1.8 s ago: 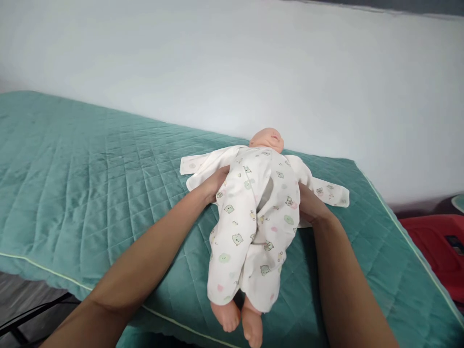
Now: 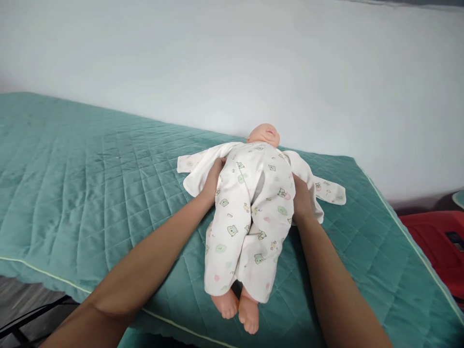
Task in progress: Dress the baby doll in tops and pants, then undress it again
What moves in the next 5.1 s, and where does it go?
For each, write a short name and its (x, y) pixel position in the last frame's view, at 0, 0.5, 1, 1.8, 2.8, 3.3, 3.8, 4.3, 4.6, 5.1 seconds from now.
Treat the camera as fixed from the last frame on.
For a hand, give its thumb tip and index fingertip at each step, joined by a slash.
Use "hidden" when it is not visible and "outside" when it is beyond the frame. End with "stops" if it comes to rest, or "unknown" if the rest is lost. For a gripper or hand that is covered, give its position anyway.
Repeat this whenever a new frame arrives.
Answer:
white printed baby pants: (251, 209) (251, 208) (250, 210) (251, 211) (251, 213) (250, 216) (252, 216) (250, 214) (248, 210) (247, 224)
right hand: (279, 178)/(272, 176) (286, 174)/(282, 175) (289, 171)/(287, 166) (281, 159)/(279, 168) (279, 154)/(280, 159) (277, 159)/(278, 166) (279, 152)/(287, 162) (280, 155)/(277, 156) (291, 169)/(286, 162) (248, 293)/(247, 273)

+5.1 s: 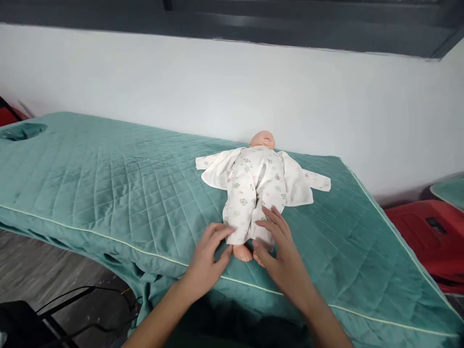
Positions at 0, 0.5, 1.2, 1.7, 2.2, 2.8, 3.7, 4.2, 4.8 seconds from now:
left hand: (229, 245)/(237, 229) (235, 235)/(242, 238) (238, 243)/(241, 238) (236, 239)/(240, 241) (226, 254)/(234, 242) (236, 251)/(242, 245) (251, 241)/(257, 237) (256, 255)/(263, 254) (238, 260)/(237, 237)
right hand: (258, 240)/(256, 226) (254, 244)/(245, 235) (248, 238)/(242, 238) (247, 238)/(246, 238) (253, 252)/(250, 254) (253, 256)/(245, 253) (270, 254)/(267, 254) (283, 263)/(279, 262) (288, 258)/(281, 256)

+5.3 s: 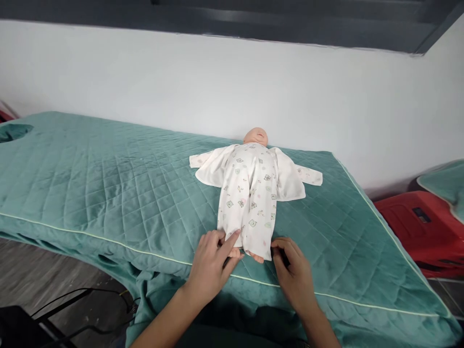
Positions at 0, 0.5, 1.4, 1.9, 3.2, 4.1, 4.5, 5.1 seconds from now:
left hand: (236, 251)/(239, 231) (236, 250)/(239, 243) (244, 247)/(249, 241) (217, 235)/(222, 228) (240, 186)/(240, 178) unknown
right hand: (277, 249)/(270, 247) (276, 248)/(271, 246) (258, 259)/(256, 250) (275, 255)/(273, 248) (258, 200)/(256, 198) (269, 207)/(266, 211) (299, 188)/(301, 188) (273, 177)/(278, 181)

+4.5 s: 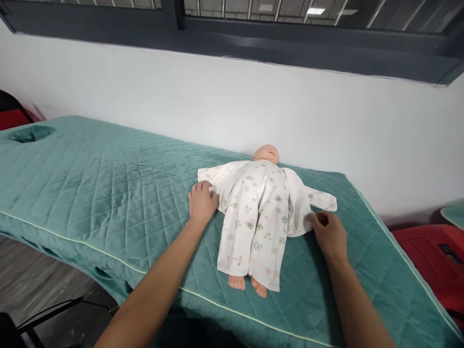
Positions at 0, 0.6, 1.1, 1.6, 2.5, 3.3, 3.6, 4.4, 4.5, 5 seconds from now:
left hand: (212, 192)/(213, 186) (211, 182)/(211, 185) (268, 208)/(271, 206) (269, 163)/(268, 165) (265, 158)/(264, 161) (267, 161)/(267, 162) (267, 162)/(268, 162) (270, 163)/(270, 159) (268, 164)/(270, 159) (262, 164)/(270, 163)
right hand: (310, 212)/(312, 213) (285, 203)/(290, 207) (292, 191)/(291, 196) (273, 164)/(277, 171) (278, 162)/(274, 161) (271, 165)/(269, 162) (274, 163)/(269, 161) (267, 167)/(268, 166) stops

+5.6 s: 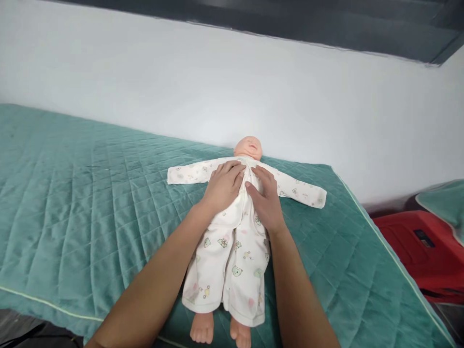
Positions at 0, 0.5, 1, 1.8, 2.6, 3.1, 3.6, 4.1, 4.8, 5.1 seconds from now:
left hand: (242, 173)/(248, 168) (247, 173)/(247, 174) (246, 171)/(248, 173) (243, 174)/(247, 178) (237, 177)/(241, 170) (235, 173)/(243, 172) (246, 191)/(244, 192) (249, 190)/(244, 192) (248, 190)/(247, 190) (249, 190)/(249, 186)
right hand: (248, 184)/(250, 171) (252, 175)/(254, 178) (252, 172)/(250, 173) (243, 180)/(247, 176) (242, 182)/(245, 173) (244, 184)/(251, 176) (253, 196)/(260, 200) (258, 186)/(259, 194) (246, 196)/(248, 192) (244, 199)/(246, 194)

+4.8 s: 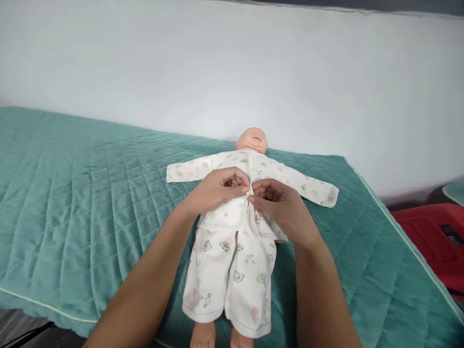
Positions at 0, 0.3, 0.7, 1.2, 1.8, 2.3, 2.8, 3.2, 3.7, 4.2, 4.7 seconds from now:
left hand: (250, 188)/(249, 188) (251, 188)/(252, 183) (250, 191)/(254, 183) (247, 175)/(257, 168) (246, 162)/(253, 150) (243, 162)/(249, 152) (187, 179)/(193, 160) (173, 176)/(181, 160) (169, 176)/(176, 167) (166, 178)/(167, 167) (183, 209)/(197, 194)
right hand: (249, 195)/(250, 190) (246, 198)/(248, 192) (244, 196)/(247, 192) (261, 178)/(260, 168) (248, 164)/(249, 154) (253, 170)/(249, 157) (278, 198)/(281, 176) (310, 203)/(318, 189) (307, 218)/(324, 200) (252, 270)/(255, 233) (257, 232)/(252, 221)

